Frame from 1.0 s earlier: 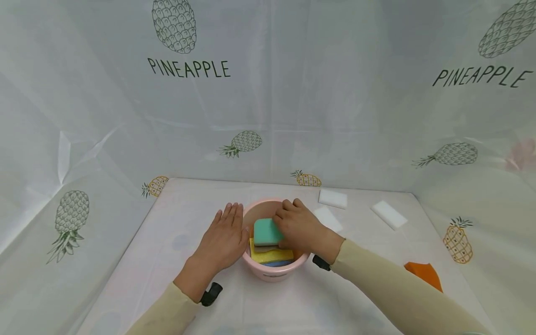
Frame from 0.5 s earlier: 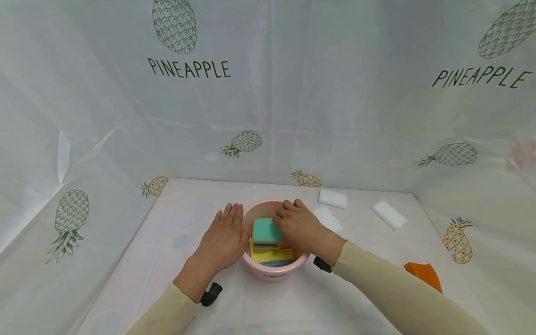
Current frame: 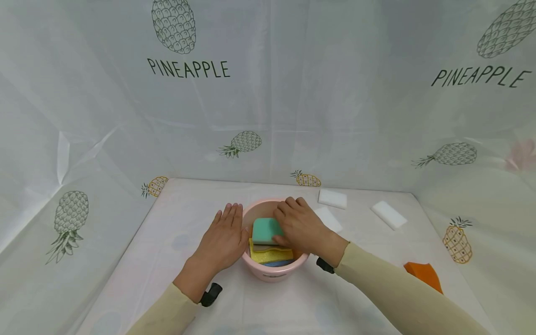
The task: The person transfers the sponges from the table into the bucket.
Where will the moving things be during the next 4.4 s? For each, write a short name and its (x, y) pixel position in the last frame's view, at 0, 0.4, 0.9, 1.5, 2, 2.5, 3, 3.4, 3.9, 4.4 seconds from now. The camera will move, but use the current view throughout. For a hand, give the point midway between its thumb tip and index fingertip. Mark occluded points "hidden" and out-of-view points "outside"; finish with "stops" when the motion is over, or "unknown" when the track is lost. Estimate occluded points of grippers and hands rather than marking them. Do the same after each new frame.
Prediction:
orange sponge: (425, 276) (425, 276) (425, 276) (425, 276) (427, 280) (429, 282) (411, 266) (379, 247) (376, 245) (372, 228)
right hand: (276, 230) (281, 218) (303, 211) (353, 223) (416, 269) (440, 303) (426, 287) (393, 262) (391, 257) (388, 240)

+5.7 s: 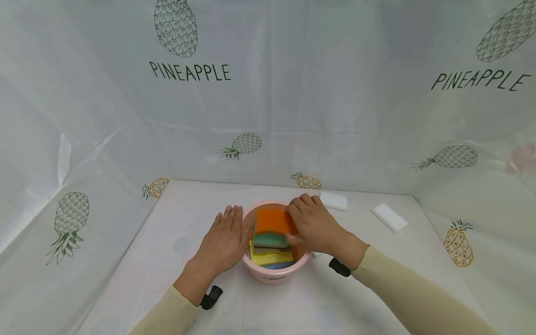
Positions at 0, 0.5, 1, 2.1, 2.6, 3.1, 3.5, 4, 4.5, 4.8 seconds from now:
white sponge: (320, 243) (320, 243) (320, 243) (320, 243) (320, 243) (320, 241) (325, 228) (332, 211) (325, 203) (302, 212)
right hand: (289, 227) (280, 231) (281, 229) (328, 236) (323, 251) (324, 251) (335, 239) (347, 221) (340, 210) (316, 217)

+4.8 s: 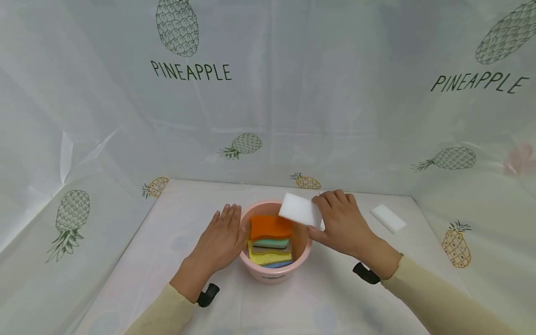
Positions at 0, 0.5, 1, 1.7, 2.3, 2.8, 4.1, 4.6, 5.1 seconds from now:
white sponge: (301, 211) (276, 238) (273, 245) (268, 254) (264, 254) stops
white sponge: (325, 222) (325, 222) (325, 222) (325, 222) (325, 222) (325, 222) (324, 223) (331, 209) (300, 212)
right hand: (315, 217) (289, 242) (286, 249) (285, 251) (311, 220) (338, 218) (336, 236) (343, 220) (317, 220)

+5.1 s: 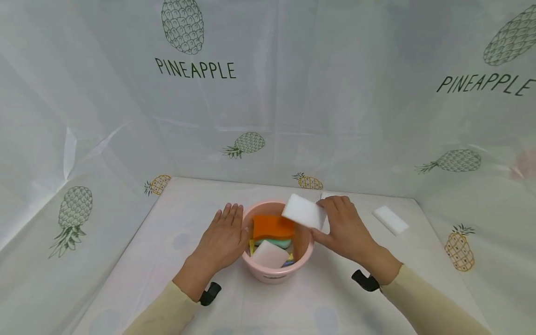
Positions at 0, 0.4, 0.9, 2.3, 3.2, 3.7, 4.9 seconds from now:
white sponge: (305, 212) (287, 234) (281, 235) (274, 260) stops
right hand: (319, 220) (299, 238) (293, 239) (289, 249) (344, 206) stops

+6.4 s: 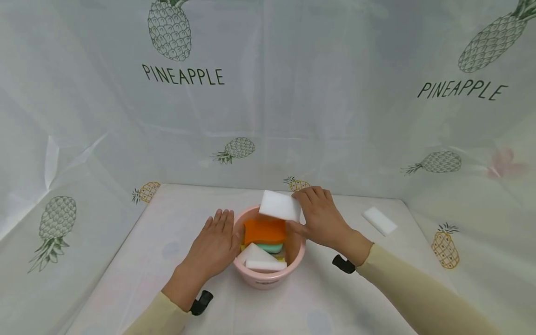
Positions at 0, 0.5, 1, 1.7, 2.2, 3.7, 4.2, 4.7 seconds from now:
white sponge: (281, 206) (266, 224) stops
right hand: (293, 213) (275, 228) (274, 230) (275, 230) (288, 227) (389, 224) (392, 228) (393, 230)

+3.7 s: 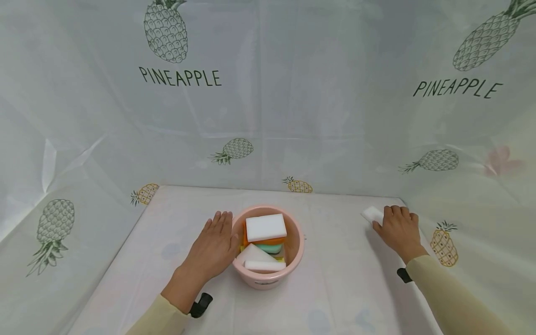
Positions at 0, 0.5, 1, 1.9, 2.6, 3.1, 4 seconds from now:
white sponge: (376, 218) (376, 218) (376, 217) (373, 218) (357, 213) (331, 204) (271, 246)
right hand: (387, 222) (390, 227) (392, 229) (389, 231) (371, 223) (346, 212) (282, 248)

